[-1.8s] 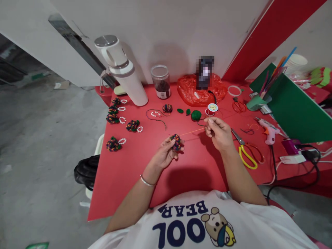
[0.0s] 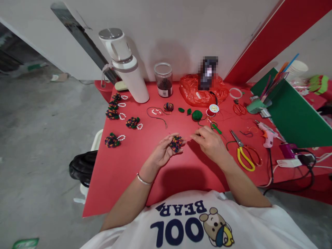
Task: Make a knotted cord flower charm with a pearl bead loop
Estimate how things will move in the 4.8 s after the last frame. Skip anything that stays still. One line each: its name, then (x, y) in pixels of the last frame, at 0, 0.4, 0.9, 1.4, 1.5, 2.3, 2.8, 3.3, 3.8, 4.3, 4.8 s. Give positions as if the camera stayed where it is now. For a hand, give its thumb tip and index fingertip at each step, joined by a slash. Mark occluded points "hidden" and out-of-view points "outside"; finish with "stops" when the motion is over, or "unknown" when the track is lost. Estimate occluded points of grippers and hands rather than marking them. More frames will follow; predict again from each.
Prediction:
needle with red thread: (189, 137) (189, 138) (188, 140) (183, 143) (183, 143) (187, 142) (186, 143) (186, 144) stops
left hand: (173, 137)/(177, 135) (173, 137)/(177, 135) (173, 137)/(177, 135) (172, 137)/(177, 135) (172, 136)/(177, 135) (178, 142)/(175, 131) (175, 139)/(175, 131) (174, 138)/(173, 135) (174, 139)/(173, 136) (175, 140)/(174, 138) (177, 142)/(174, 143)
right hand: (196, 137)/(190, 139) (198, 136)/(192, 138) (195, 138)/(190, 140) (192, 142)/(185, 143) (192, 143)/(186, 144) (192, 143)/(187, 144) (190, 144)/(185, 146) (191, 145)/(186, 147) (190, 147)/(185, 147) (189, 146)/(185, 148) (187, 147)/(185, 147)

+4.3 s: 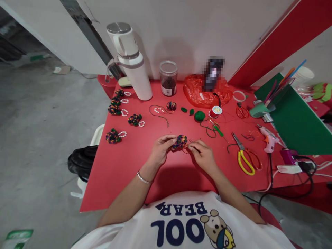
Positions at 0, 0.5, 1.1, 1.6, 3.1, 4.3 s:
multicolored knotted cord flower: (180, 142) (180, 145) (183, 152) (183, 148) (174, 144) (176, 141)
needle with red thread: (187, 145) (186, 146) hidden hidden (199, 116) (184, 139)
left hand: (177, 139)/(176, 137) (179, 142)/(175, 143) (181, 148)/(181, 142) (180, 146)/(183, 140) (175, 143)/(176, 141) (174, 137)/(178, 133)
right hand: (191, 146)/(186, 149) (188, 147)/(187, 147) (183, 143)/(182, 144) (186, 142)/(186, 142) (196, 117)/(196, 121) (183, 141)/(181, 138)

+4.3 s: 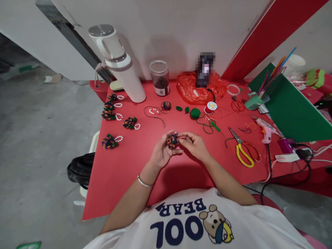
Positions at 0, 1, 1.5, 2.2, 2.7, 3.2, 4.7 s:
multicolored knotted cord flower: (172, 141) (180, 147) (176, 141) (174, 139) (175, 138) (176, 139) (178, 141)
needle with red thread: (181, 138) (197, 121) (194, 132) (189, 140) stops
left hand: (170, 137)/(174, 133) (179, 143)/(184, 142) (180, 147)/(177, 135) (178, 143)/(172, 136) (177, 142)/(176, 134) (174, 139)/(175, 136) (173, 139)/(178, 136)
right hand: (179, 140)/(178, 137) (197, 134)/(193, 131) (196, 133)/(193, 130) (198, 136)/(189, 136) (197, 136)/(190, 137) stops

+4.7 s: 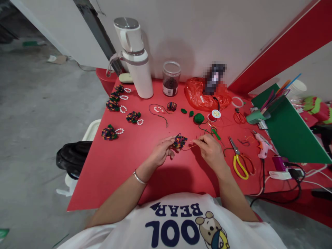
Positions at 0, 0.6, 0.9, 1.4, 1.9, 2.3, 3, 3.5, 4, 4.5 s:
needle with red thread: (191, 145) (189, 145) (188, 145) (188, 143) hidden hidden hidden (175, 153) stops
right hand: (199, 142)/(193, 143) (198, 143)/(189, 143) (198, 143)/(189, 143) (192, 144)/(187, 142) (190, 147)/(184, 144) (182, 151)/(177, 148) (170, 162)/(167, 164) (170, 164)/(169, 164) (176, 153)/(169, 157) (180, 152)/(175, 158)

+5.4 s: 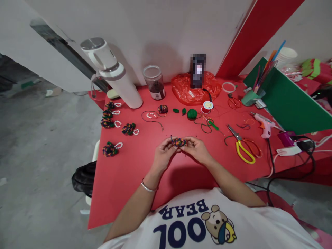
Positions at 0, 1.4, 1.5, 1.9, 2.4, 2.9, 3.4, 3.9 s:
left hand: (178, 147)/(175, 138) (177, 145)/(175, 136) (178, 146)/(175, 136) (177, 148)/(177, 142) (175, 147)/(173, 146) (177, 146)/(173, 137) (176, 146)/(173, 136) (180, 154)/(177, 137)
right hand: (181, 147)/(181, 141) (183, 143)/(183, 148) (184, 142)/(184, 148) (190, 141)/(183, 141) (191, 144)/(186, 146) (193, 140)/(191, 141) (193, 140)/(186, 140) (197, 133)/(190, 135)

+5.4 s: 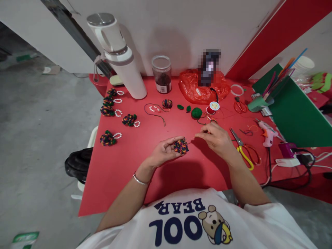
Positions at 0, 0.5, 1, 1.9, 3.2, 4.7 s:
multicolored knotted cord flower: (181, 146) (182, 153) (181, 154) (181, 153) (182, 154) (177, 140)
needle with red thread: (192, 140) (189, 145) (187, 147) (187, 146) hidden (169, 177)
left hand: (182, 155)/(184, 138) (181, 161)/(187, 144) (180, 163)/(188, 145) (180, 162)/(188, 144) (178, 158)/(187, 145) (177, 143)/(176, 133)
right hand: (203, 134)/(195, 138) (199, 138)/(192, 143) (194, 142)/(187, 146) (195, 141)/(187, 146) (192, 142)/(186, 146) (171, 170)/(173, 170)

